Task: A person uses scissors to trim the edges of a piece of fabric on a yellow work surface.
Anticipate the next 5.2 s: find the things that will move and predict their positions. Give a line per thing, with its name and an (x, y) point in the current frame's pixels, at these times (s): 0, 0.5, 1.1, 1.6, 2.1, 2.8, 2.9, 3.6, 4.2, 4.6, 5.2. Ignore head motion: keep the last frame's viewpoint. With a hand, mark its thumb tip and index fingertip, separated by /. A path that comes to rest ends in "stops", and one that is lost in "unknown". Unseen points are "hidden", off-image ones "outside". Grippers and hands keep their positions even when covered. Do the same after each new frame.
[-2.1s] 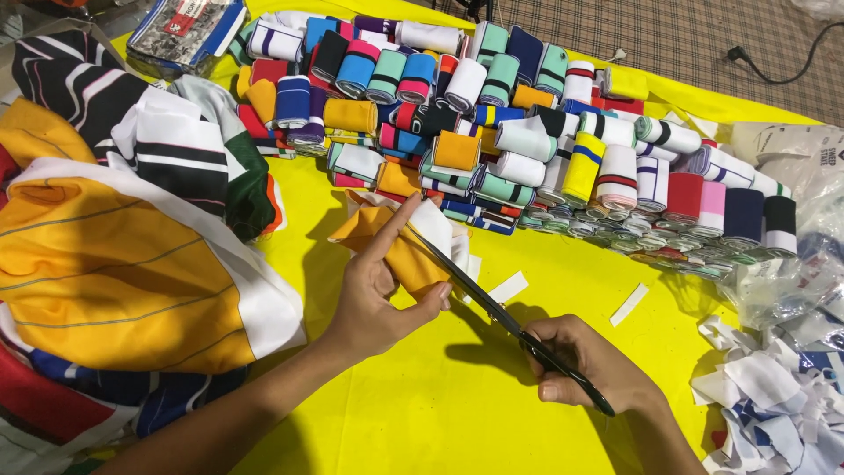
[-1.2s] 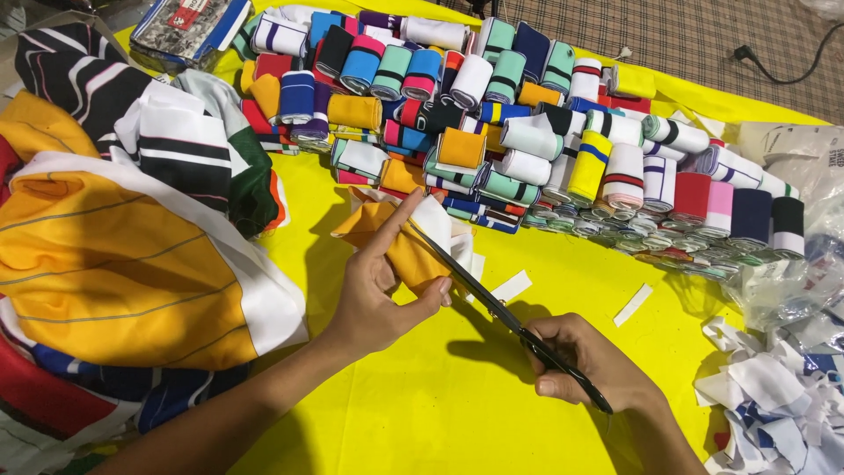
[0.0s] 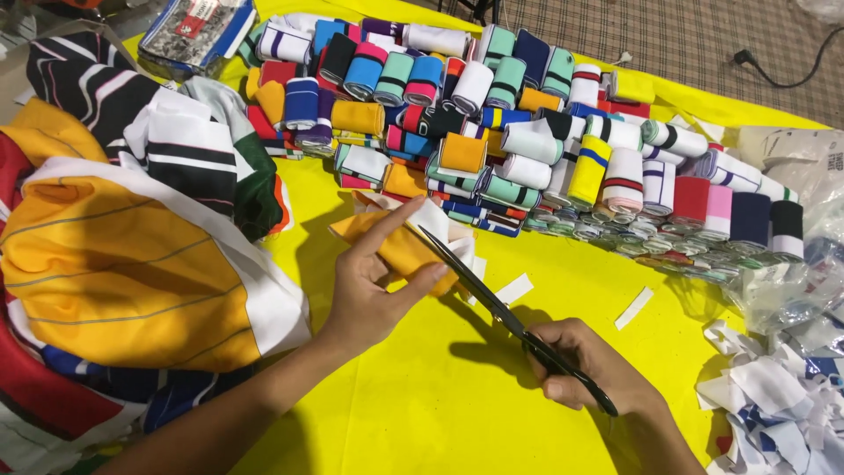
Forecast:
left hand: (442, 270)/(424, 201) (449, 279)/(431, 202) (447, 288)/(434, 198) (450, 293)/(439, 203) stops
right hand: (548, 387)/(541, 383) (541, 393)/(539, 386) (532, 395)/(533, 395) (528, 399)/(532, 397) (527, 397)/(528, 392) (526, 390)/(527, 391) (525, 388)/(527, 389) (529, 389)/(529, 389) (534, 394)/(530, 394) (532, 391)/(532, 396) (524, 386)/(529, 393)

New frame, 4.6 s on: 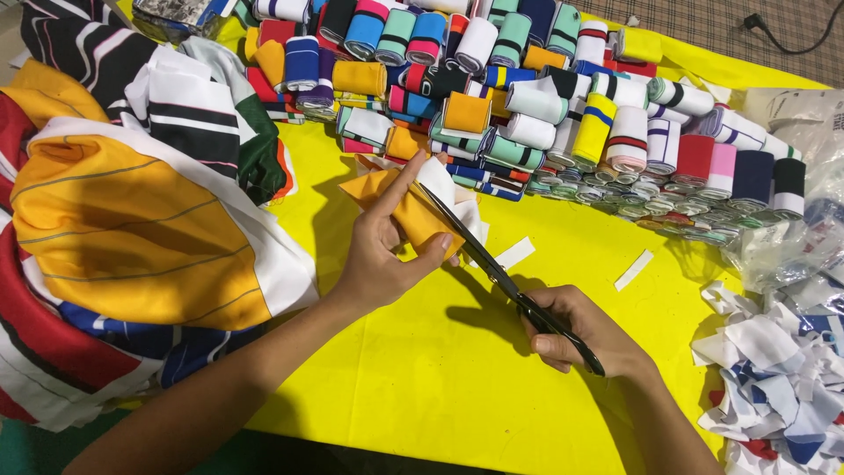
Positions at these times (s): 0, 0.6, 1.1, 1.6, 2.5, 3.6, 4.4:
left hand: (455, 257)/(428, 158) (455, 257)/(426, 158) (453, 257)/(426, 161) (457, 261)/(427, 155) (456, 259)/(430, 157) (429, 213)/(393, 155) (442, 219)/(428, 164)

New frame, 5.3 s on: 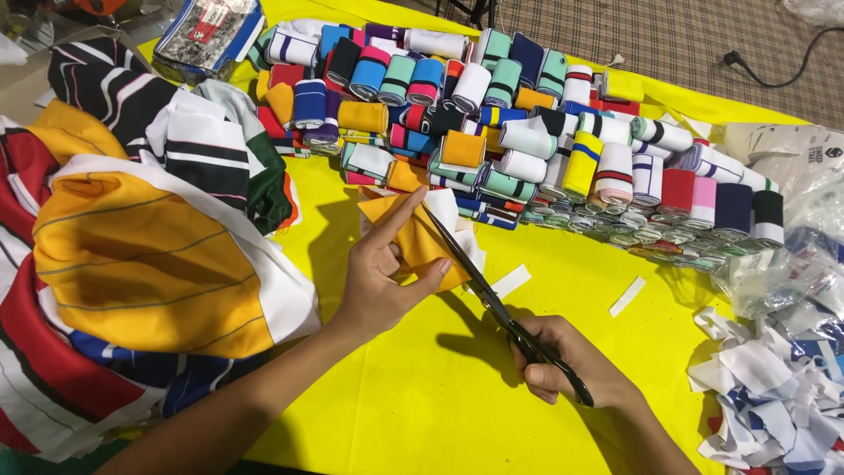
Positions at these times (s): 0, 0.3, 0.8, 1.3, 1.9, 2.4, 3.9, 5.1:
right hand: (530, 372)/(521, 370) (528, 376)/(520, 369) (529, 377)/(519, 373) (523, 371)/(516, 371) (515, 370)/(521, 369) (510, 368)/(520, 365) (524, 376)/(518, 372) (513, 373)/(516, 371)

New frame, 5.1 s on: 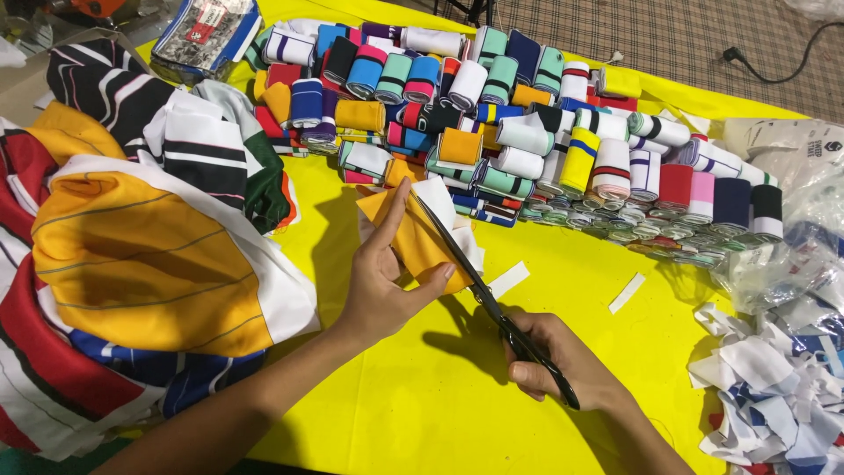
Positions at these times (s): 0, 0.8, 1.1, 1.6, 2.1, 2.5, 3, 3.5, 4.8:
left hand: (451, 270)/(404, 182) (451, 270)/(407, 185) (450, 269)/(408, 183) (429, 238)/(417, 193) (441, 258)/(420, 187) (441, 257)/(415, 182) (443, 260)/(416, 186) (443, 259)/(409, 182) (443, 260)/(409, 182)

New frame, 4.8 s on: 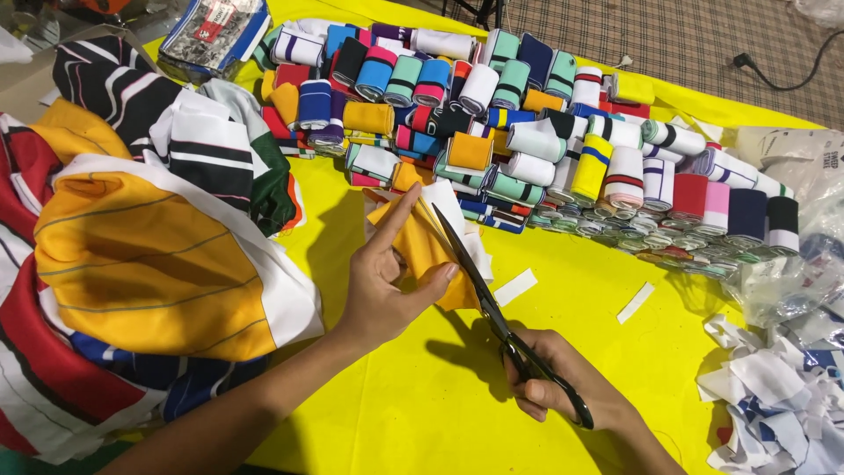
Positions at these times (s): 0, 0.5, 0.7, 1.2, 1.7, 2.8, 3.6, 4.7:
right hand: (530, 390)/(517, 385) (523, 388)/(516, 387) (523, 387)/(515, 386) (516, 382)/(521, 386) (512, 380)/(522, 381) (513, 384)/(517, 380) (514, 380)/(522, 376) (522, 387)/(515, 380)

